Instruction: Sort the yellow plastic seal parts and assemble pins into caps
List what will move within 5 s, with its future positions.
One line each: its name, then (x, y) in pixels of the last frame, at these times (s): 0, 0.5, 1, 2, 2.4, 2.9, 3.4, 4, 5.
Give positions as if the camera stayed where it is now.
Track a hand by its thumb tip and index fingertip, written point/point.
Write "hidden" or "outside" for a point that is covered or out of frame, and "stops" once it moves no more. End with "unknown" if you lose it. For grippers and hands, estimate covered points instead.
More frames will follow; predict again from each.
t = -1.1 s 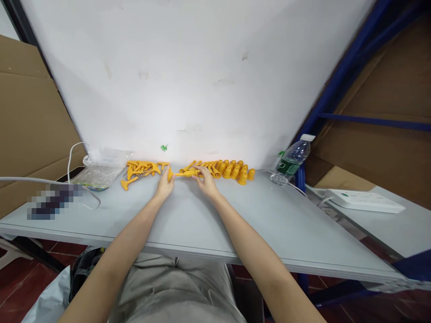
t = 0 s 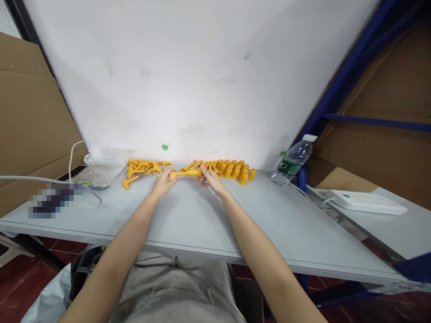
yellow T-handle corkscrew pin: (174, 175) (175, 175) (176, 175) (175, 176) (175, 175) (175, 176) (175, 176) (175, 176) (181, 159)
yellow plastic tube cap: (193, 172) (193, 174) (194, 174) (192, 173) (192, 172) (192, 173) (190, 173) (190, 174) (174, 170)
right hand: (200, 166)/(199, 180) (196, 171)/(195, 173) (199, 163)/(200, 179) (196, 167)/(197, 176) (194, 173)/(194, 168) (196, 165)/(201, 178) (194, 168)/(195, 174) (194, 166)/(195, 176) (178, 171)/(175, 168)

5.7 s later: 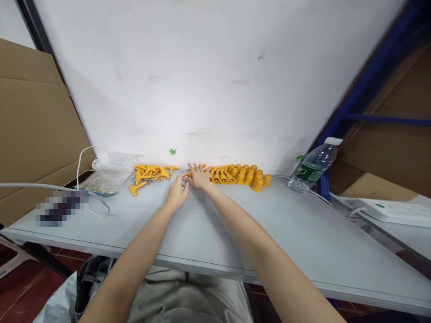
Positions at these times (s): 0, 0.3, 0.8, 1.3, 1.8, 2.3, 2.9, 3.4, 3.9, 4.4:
yellow plastic tube cap: (257, 186) (257, 186) (249, 189) (232, 193) (223, 193) (219, 187) (215, 185) stops
yellow T-handle corkscrew pin: hidden hidden hidden hidden hidden hidden (147, 171) (141, 164) (138, 180) (168, 167)
yellow T-handle corkscrew pin: (135, 189) (135, 189) (135, 189) (135, 189) (134, 189) (154, 188) (151, 191) (148, 175) (154, 200) (154, 200)
left hand: (187, 184)/(187, 175) (187, 186)/(189, 177) (187, 187)/(190, 182) (168, 181)/(170, 177) (142, 188)/(140, 181) (152, 181)/(154, 174) (151, 169)/(156, 166) (144, 165)/(144, 163) (151, 179)/(150, 176) (169, 168)/(171, 164)
right hand: (187, 176)/(189, 164) (230, 170)/(238, 157) (246, 186)/(251, 177) (227, 184)/(232, 183) (218, 186)/(223, 184) (215, 192)/(218, 189) (215, 189)/(211, 184) (214, 190)/(210, 184) (213, 190)/(210, 184) (212, 187)/(209, 182)

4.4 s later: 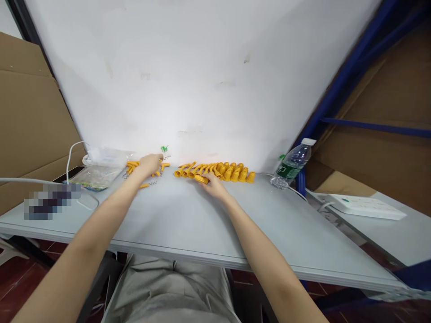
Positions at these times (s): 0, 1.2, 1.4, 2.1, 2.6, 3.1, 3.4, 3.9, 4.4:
yellow plastic tube cap: (201, 179) (195, 179) (195, 178) stops
yellow T-handle corkscrew pin: (159, 163) (177, 177) stops
left hand: (159, 164)/(162, 160) (177, 178)/(184, 164) (175, 177)/(178, 162) (177, 177)/(175, 163) (176, 177)/(177, 168) (177, 178)/(177, 168) stops
right hand: (200, 183)/(198, 178) (194, 182)/(189, 175) (194, 181)/(190, 174) (196, 180)/(192, 172) (196, 179)/(197, 176) (198, 174)/(196, 174) (197, 173)/(196, 174) (195, 178)/(194, 168) (197, 176)/(197, 171)

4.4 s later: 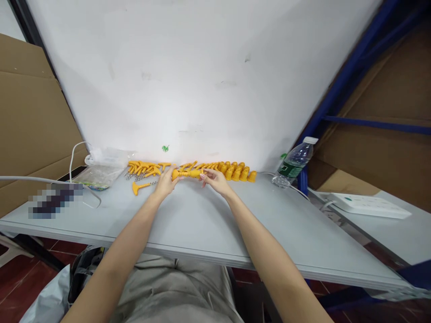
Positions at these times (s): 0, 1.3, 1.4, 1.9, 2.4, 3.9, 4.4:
yellow plastic tube cap: (195, 174) (194, 174) (193, 173) (194, 175) (196, 175) (174, 172) (175, 172)
yellow T-handle corkscrew pin: (176, 174) (176, 174) (177, 174) (178, 175) (179, 174) (182, 164) (183, 164)
left hand: (181, 176)/(179, 169) (182, 177)/(179, 170) (182, 177)/(179, 170) (183, 179)/(180, 170) (184, 179)/(182, 168) (163, 177)/(164, 173) (164, 179)/(164, 174)
right hand: (199, 175)/(198, 170) (197, 169)/(200, 178) (197, 173)/(197, 171) (200, 171)/(201, 179) (200, 166)/(198, 176) (174, 173)/(175, 170) (182, 172)/(184, 165)

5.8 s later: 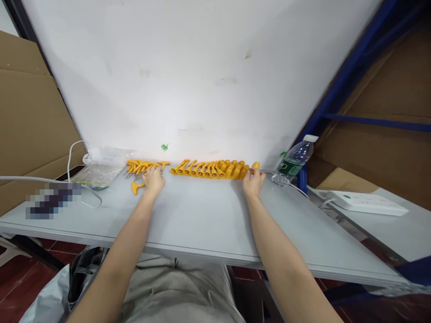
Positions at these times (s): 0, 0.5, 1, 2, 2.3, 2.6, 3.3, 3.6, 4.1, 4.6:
yellow T-handle corkscrew pin: (136, 188) (141, 182) (167, 176) (171, 173) stops
yellow plastic tube cap: (255, 168) (222, 155) (193, 173) stops
left hand: (158, 177)/(162, 172) (149, 187)/(148, 181) (163, 180)/(173, 175) (171, 175)/(173, 169) (172, 175)/(175, 169) stops
right hand: (248, 172)/(247, 168) (220, 161)/(224, 153) (197, 178)/(194, 169) (198, 177)/(195, 169) (198, 177)/(195, 169) (198, 178)/(193, 169) (195, 177)/(195, 168) (196, 172)/(197, 175) (195, 175)/(195, 169) (195, 178)/(197, 165)

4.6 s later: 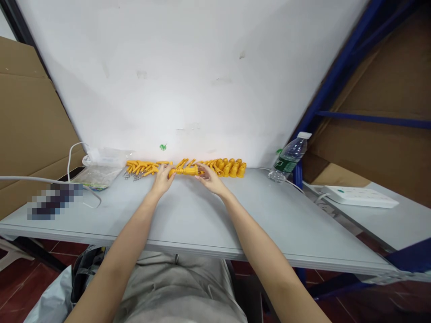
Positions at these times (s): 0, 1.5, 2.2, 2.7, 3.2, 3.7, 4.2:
yellow T-handle corkscrew pin: (173, 171) (173, 172) (173, 172) (177, 175) (208, 146) (212, 159) (212, 159)
yellow plastic tube cap: (191, 170) (192, 170) (191, 171) (192, 173) (212, 158) (212, 167) (213, 167)
right hand: (193, 176)/(195, 164) (194, 174)/(193, 165) (194, 174)/(192, 166) (193, 176)/(192, 168) (213, 161)/(207, 152) (217, 172)/(209, 163) (216, 168)/(211, 162)

